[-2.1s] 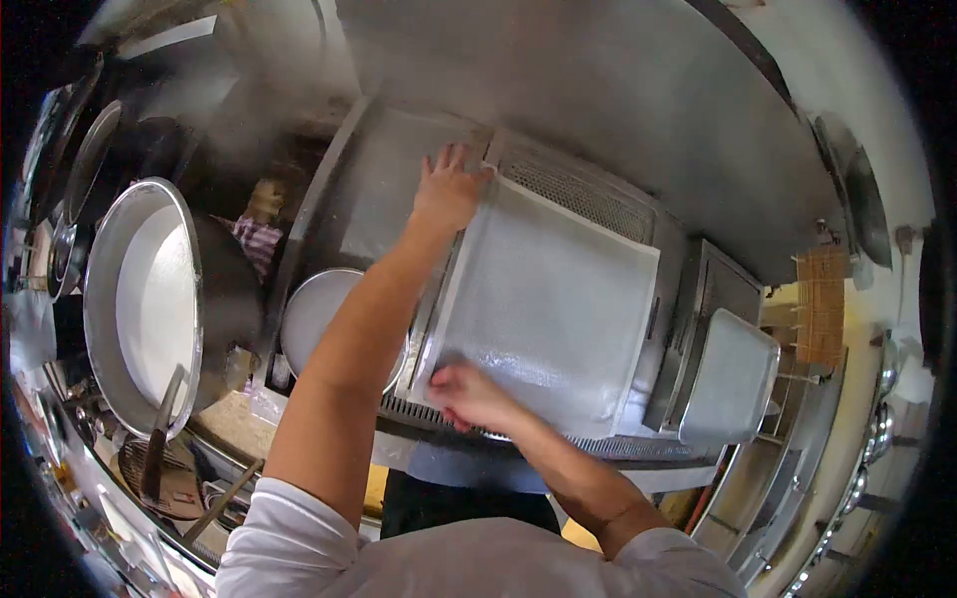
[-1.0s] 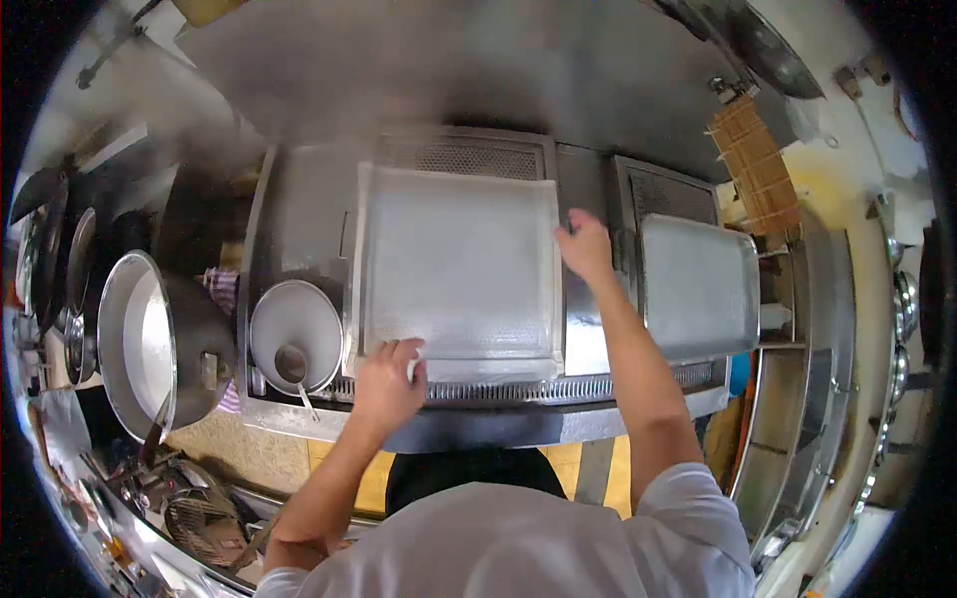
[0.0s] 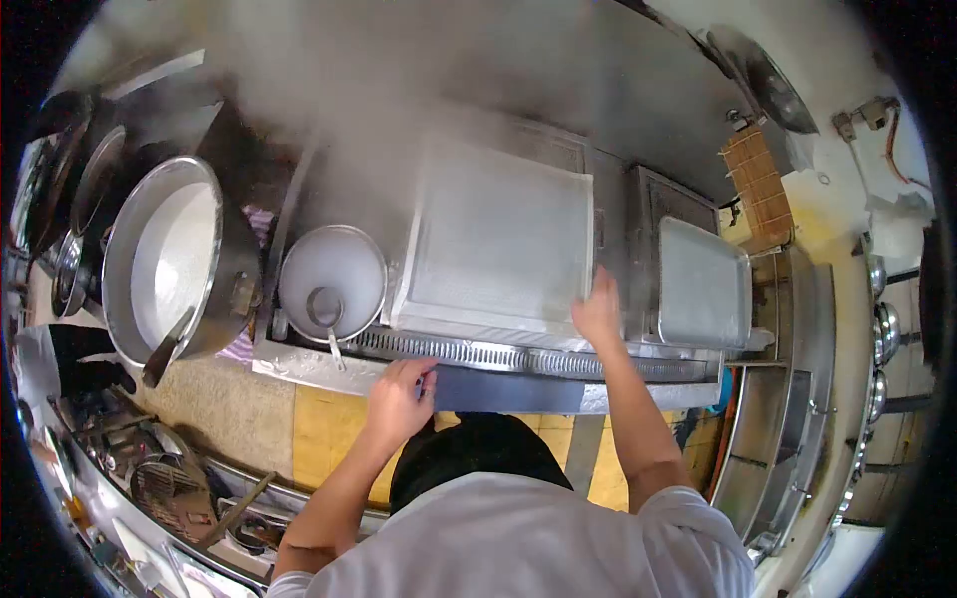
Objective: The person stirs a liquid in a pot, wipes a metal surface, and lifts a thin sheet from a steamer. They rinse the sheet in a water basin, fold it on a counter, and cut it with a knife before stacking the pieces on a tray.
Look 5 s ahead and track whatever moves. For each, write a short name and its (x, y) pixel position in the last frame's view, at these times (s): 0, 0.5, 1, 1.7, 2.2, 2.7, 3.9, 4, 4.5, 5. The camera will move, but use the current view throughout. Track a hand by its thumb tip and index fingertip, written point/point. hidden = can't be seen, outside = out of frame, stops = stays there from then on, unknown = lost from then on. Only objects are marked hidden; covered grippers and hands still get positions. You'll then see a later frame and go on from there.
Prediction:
long ladle with wooden handle: (175, 332) (175, 332) (175, 332) (175, 332) (175, 332) (162, 331) (195, 293) (199, 270) (198, 292) (206, 262)
left hand: (431, 377)/(432, 366) (406, 417)/(403, 405) (504, 397)/(506, 381) (713, 283)/(710, 275) (321, 410)/(318, 400) (170, 459)/(167, 445) (148, 375)/(144, 364) stops
right hand: (580, 297)/(599, 267) (426, 291)/(428, 300) (586, 320)/(580, 315) (550, 330)/(547, 326) (378, 342)/(389, 341) (143, 392)/(123, 390) (189, 354)/(172, 328) (197, 332)/(182, 305) (146, 340)/(158, 323) (191, 332)/(197, 320)

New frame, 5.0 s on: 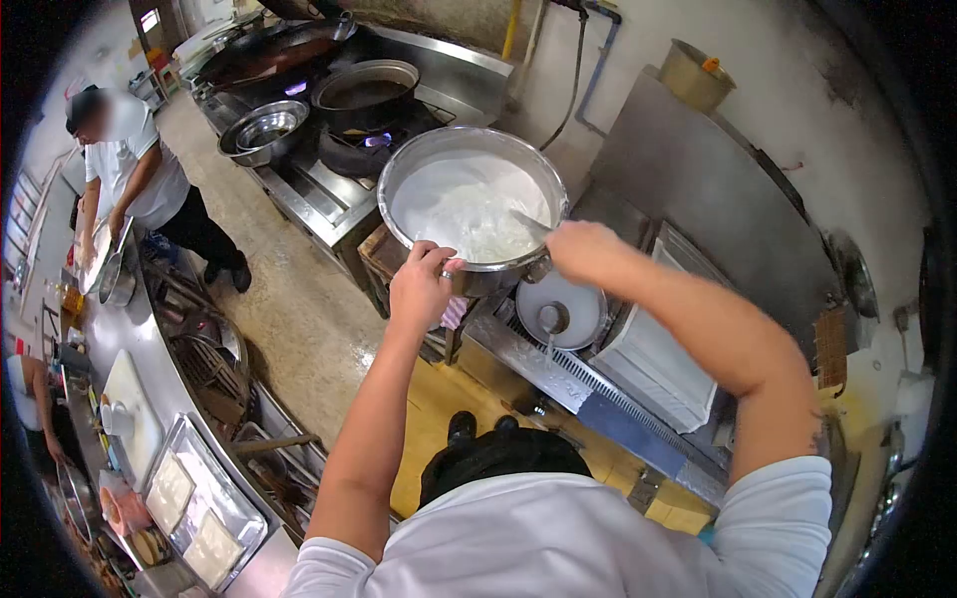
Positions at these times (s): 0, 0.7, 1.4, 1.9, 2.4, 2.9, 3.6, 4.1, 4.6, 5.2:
long ladle with wooden handle: (534, 227) (515, 243) (544, 229) (587, 226) (511, 161) (430, 137) (396, 208) (409, 221) (426, 254) (426, 254)
small metal dipper cup: (553, 320) (553, 320) (554, 321) (554, 321) (548, 318) (605, 196) (509, 172) (472, 206) (545, 187) (700, 302)
left hand: (458, 262)/(451, 256) (464, 259)/(456, 252) (604, 293)/(618, 276) (633, 226)/(649, 226) (516, 111)/(519, 101) (405, 95)/(400, 86) (373, 175)/(370, 166) (397, 192)/(396, 181) (405, 270)/(384, 255) (629, 346)/(630, 333)
right hand: (568, 261)/(566, 257) (552, 256)/(562, 271) (624, 310)/(607, 299) (565, 338)/(567, 346) (551, 332)/(552, 335) (598, 215)/(588, 218) (517, 186)/(517, 190) (491, 213)/(496, 216) (572, 197)/(568, 203) (715, 323)/(715, 332)

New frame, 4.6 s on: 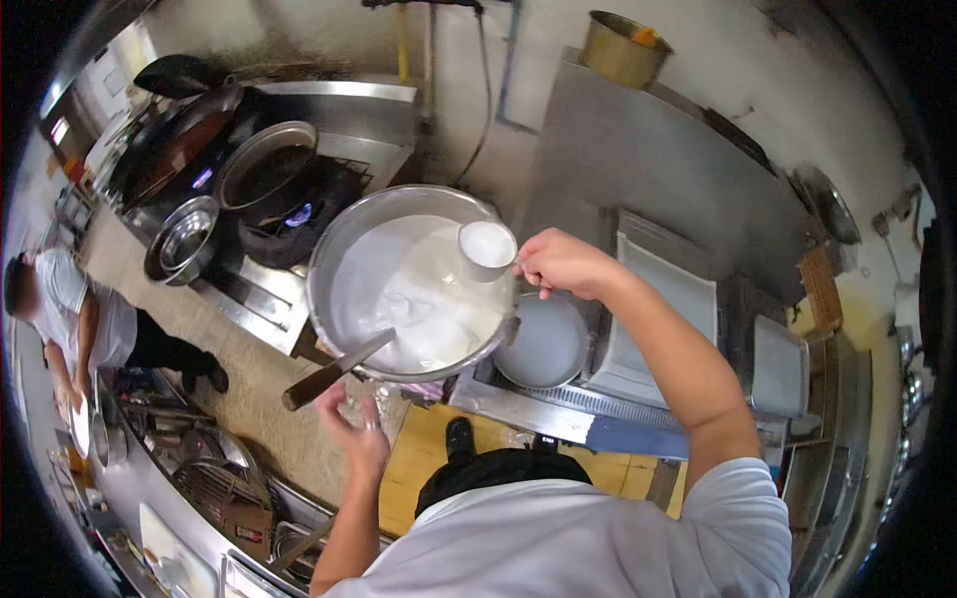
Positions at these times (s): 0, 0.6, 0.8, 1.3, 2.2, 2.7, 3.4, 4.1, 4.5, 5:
small metal dipper cup: (487, 250) (697, 300) (702, 311) (694, 318) (699, 329) (723, 285) (754, 321) (742, 325) (717, 285) (678, 237)
left hand: (370, 399)/(342, 390) (622, 392)/(620, 379) (639, 398)/(638, 388) (634, 406)/(633, 395) (600, 400)/(601, 391) (656, 377)/(648, 353) (678, 297)/(654, 273) (691, 330)/(675, 310) (567, 344)/(554, 343) (589, 352)/(588, 342)
right hand: (524, 269)/(521, 277) (703, 323)/(705, 332) (703, 331)/(704, 338) (696, 336)/(694, 340) (703, 352)/(703, 348) (721, 320)/(725, 300) (746, 364)/(747, 341) (733, 365)/(733, 347) (713, 318)/(707, 304) (685, 271)/(680, 255)

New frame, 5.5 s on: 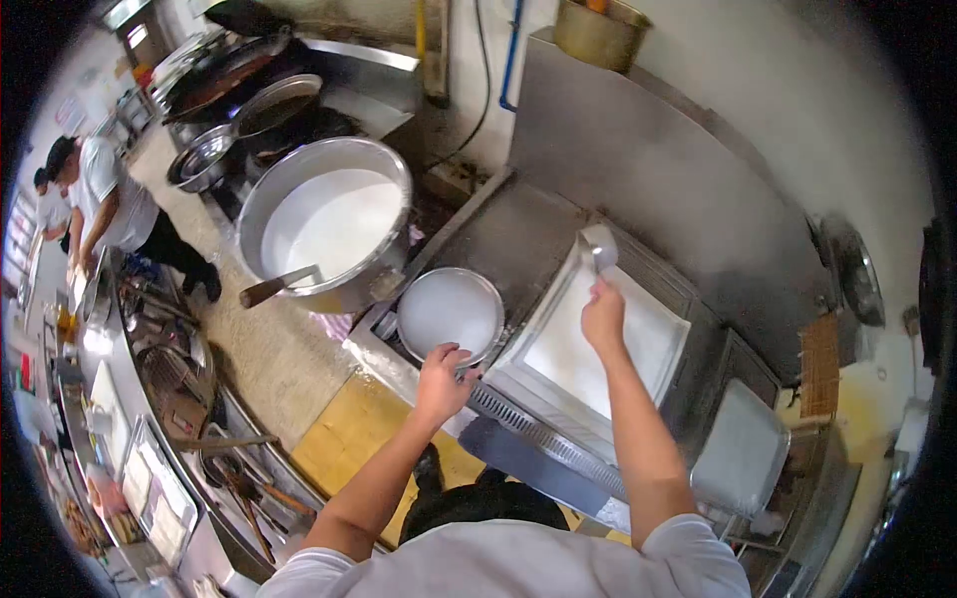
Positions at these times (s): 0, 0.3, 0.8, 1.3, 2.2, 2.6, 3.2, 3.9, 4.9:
small metal dipper cup: (597, 250) (467, 317) (435, 332) stops
stainless steel steamer lid: hidden (229, 596) (229, 596) (229, 596) outside (231, 597) (252, 547) (634, 430) (611, 325)
crumpled off-white rag: hidden outside outside outside outside outside (245, 566) (652, 410) (639, 303)
left hand: (473, 370)/(467, 354) (435, 402)/(430, 387) (392, 467)/(388, 456) (342, 557)/(333, 550) outside outside outside (494, 555)/(492, 536) (467, 378)/(469, 367)
right hand: (594, 297)/(592, 283) (475, 344)/(467, 340) (426, 426)/(421, 419) (357, 540)/(350, 530) outside outside (255, 589)/(242, 581) (672, 427)/(688, 419) (652, 300)/(668, 303)

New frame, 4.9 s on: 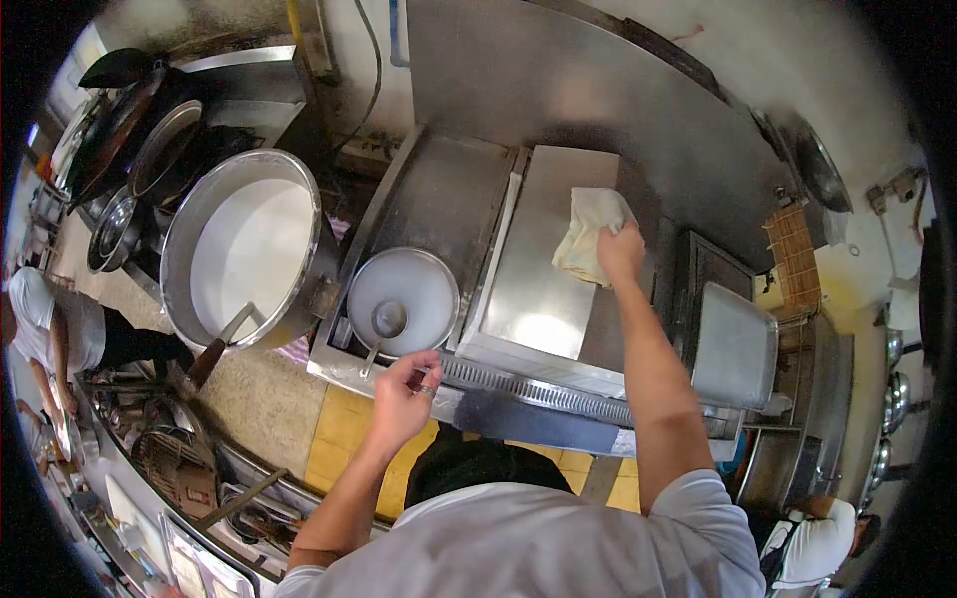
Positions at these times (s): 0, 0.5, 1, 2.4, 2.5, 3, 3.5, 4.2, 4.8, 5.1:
left hand: (437, 372)/(435, 358) (443, 372)/(441, 359) (464, 366)/(462, 351) (604, 408)/(624, 397) (587, 431)/(605, 414) outside/(512, 594) outside outside outside outside
right hand: (606, 228)/(623, 227) (599, 232)/(616, 226) (591, 230)/(608, 225) (645, 463)/(633, 438) (629, 480)/(619, 452) (534, 555)/(514, 545) outside outside (463, 583)/(464, 583) (533, 556)/(534, 556)

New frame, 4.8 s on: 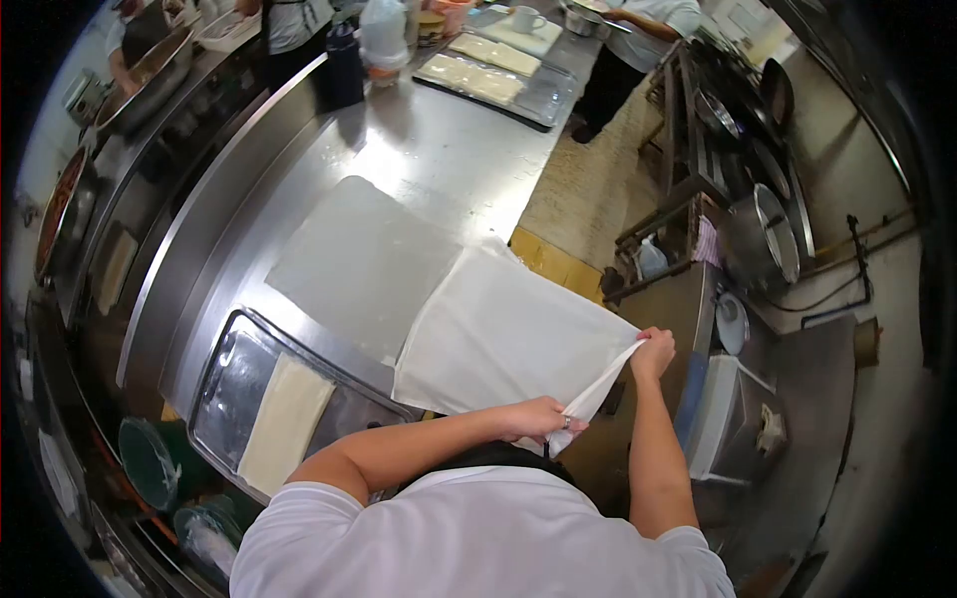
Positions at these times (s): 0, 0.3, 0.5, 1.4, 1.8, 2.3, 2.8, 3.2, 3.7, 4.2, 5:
white steamer cloth: (508, 341) (554, 390) (616, 439) outside outside (710, 587) (709, 586) (702, 595) outside outside outside
left hand: (587, 425)/(575, 437) (554, 440)/(547, 433) (546, 403)/(553, 404) (760, 591)/(780, 585) (750, 569)/(753, 569) (676, 560)/(676, 555) (674, 557)/(673, 551) (678, 566)/(676, 562) (747, 571)/(752, 575) (760, 573)/(766, 575) (766, 582)/(769, 588)
right hand: (645, 339)/(641, 340) (673, 399)/(672, 401) (643, 469)/(642, 467) outside outside (655, 595)/(663, 592) (659, 592)/(659, 591) (664, 594)/(665, 590) outside outside (695, 589)/(697, 584)

